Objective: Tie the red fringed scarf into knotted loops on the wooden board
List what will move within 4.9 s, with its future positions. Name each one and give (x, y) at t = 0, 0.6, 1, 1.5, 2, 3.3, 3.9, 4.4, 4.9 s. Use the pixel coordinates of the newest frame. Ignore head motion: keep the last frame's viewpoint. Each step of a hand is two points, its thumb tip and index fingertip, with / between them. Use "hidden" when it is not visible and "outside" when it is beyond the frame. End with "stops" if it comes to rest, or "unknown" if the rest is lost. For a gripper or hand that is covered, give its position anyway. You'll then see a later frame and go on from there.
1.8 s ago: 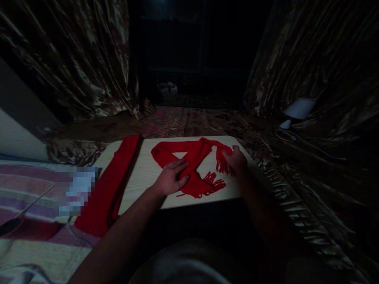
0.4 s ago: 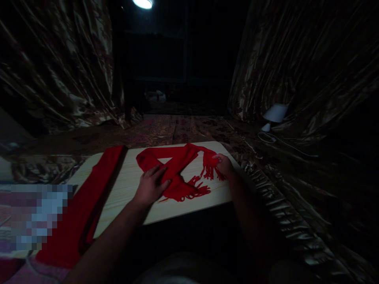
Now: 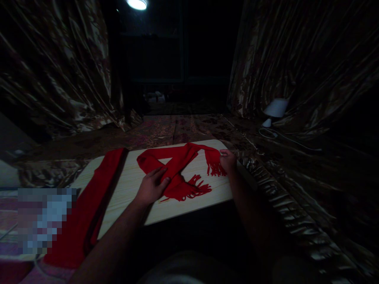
left hand: (168, 178)/(166, 169) (165, 174)/(167, 168) (165, 175)/(167, 168) (165, 174)/(167, 169) (166, 174)/(168, 170) (166, 172)/(167, 166) (163, 167)/(164, 161) stops
right hand: (221, 156)/(219, 151) (176, 199)/(174, 173) (178, 192)/(173, 180) (176, 210)/(167, 202) (176, 200)/(170, 194) (189, 191)/(184, 190) (206, 160)/(205, 160) (209, 169)/(209, 169) (204, 160)/(208, 154)

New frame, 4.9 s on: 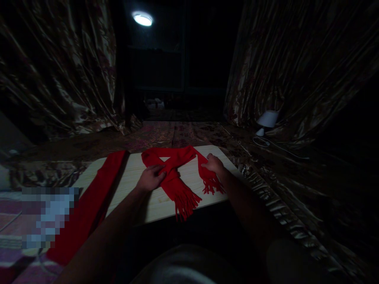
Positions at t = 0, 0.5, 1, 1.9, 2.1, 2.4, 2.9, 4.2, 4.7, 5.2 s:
right hand: (203, 164)/(206, 159) (200, 169)/(196, 166) (186, 164)/(190, 153) (214, 165)/(214, 168) (211, 165)/(212, 167) (205, 161)/(205, 163) (205, 169)/(200, 161) (198, 158)/(196, 159) unknown

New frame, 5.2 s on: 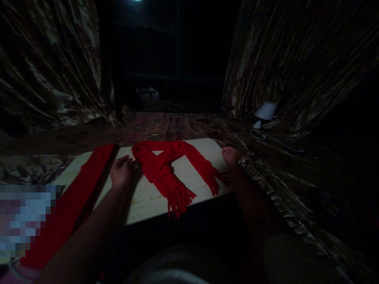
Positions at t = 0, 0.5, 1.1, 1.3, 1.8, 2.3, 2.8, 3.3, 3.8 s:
right hand: (222, 152)/(221, 149) (222, 150)/(220, 151) (195, 158)/(196, 152) (189, 159)/(189, 156) (165, 129)/(167, 126) (164, 142)/(163, 138) (163, 154)/(163, 151) (157, 143)/(159, 144) (160, 145)/(157, 141)

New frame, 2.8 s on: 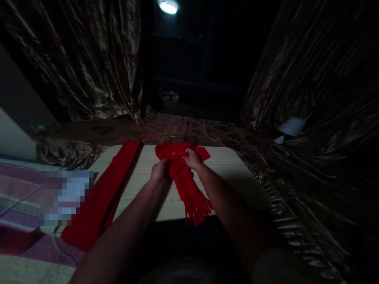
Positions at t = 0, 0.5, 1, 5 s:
left hand: (172, 160)/(172, 158) (177, 164)/(177, 158) (175, 166)/(175, 152) (174, 157)/(171, 150)
right hand: (183, 157)/(183, 154) (179, 146)/(182, 147) (181, 148)/(179, 144) (192, 175)/(186, 168)

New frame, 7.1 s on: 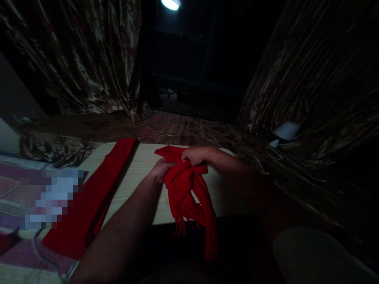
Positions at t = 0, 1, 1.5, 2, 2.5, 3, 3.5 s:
right hand: (193, 163)/(188, 165) (189, 154)/(187, 156) (188, 157)/(186, 159) (185, 159)/(182, 158) (194, 159)/(192, 159) (190, 170)/(197, 183) (184, 170)/(184, 164)

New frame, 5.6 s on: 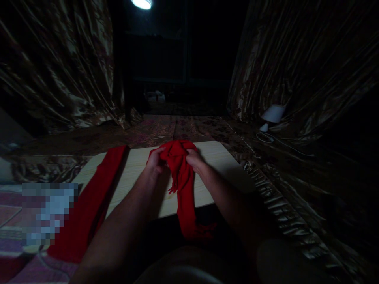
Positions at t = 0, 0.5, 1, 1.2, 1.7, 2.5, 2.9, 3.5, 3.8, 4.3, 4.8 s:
red fringed scarf: (178, 162) (176, 166) (174, 170) (175, 169) (175, 170) (176, 172) (176, 173) (178, 169) (178, 169) (176, 168) (178, 173)
left hand: (167, 150)/(171, 148) (167, 152)/(170, 149) (167, 156)/(171, 152) (170, 154)/(175, 152) (168, 156)/(170, 156) (172, 166)/(173, 157) (174, 171)/(174, 159) (175, 171)/(172, 159) (174, 173)/(172, 161) (153, 151)/(153, 154) (156, 149)/(153, 150)
right hand: (178, 155)/(176, 153) (175, 164)/(175, 159) (179, 184)/(180, 176) (179, 162)/(180, 162) (175, 180)/(176, 175) (188, 236)/(188, 228) (198, 209)/(189, 198) (206, 167)/(194, 165) (214, 157)/(206, 154) (187, 148)/(186, 147) (184, 152)/(183, 148)

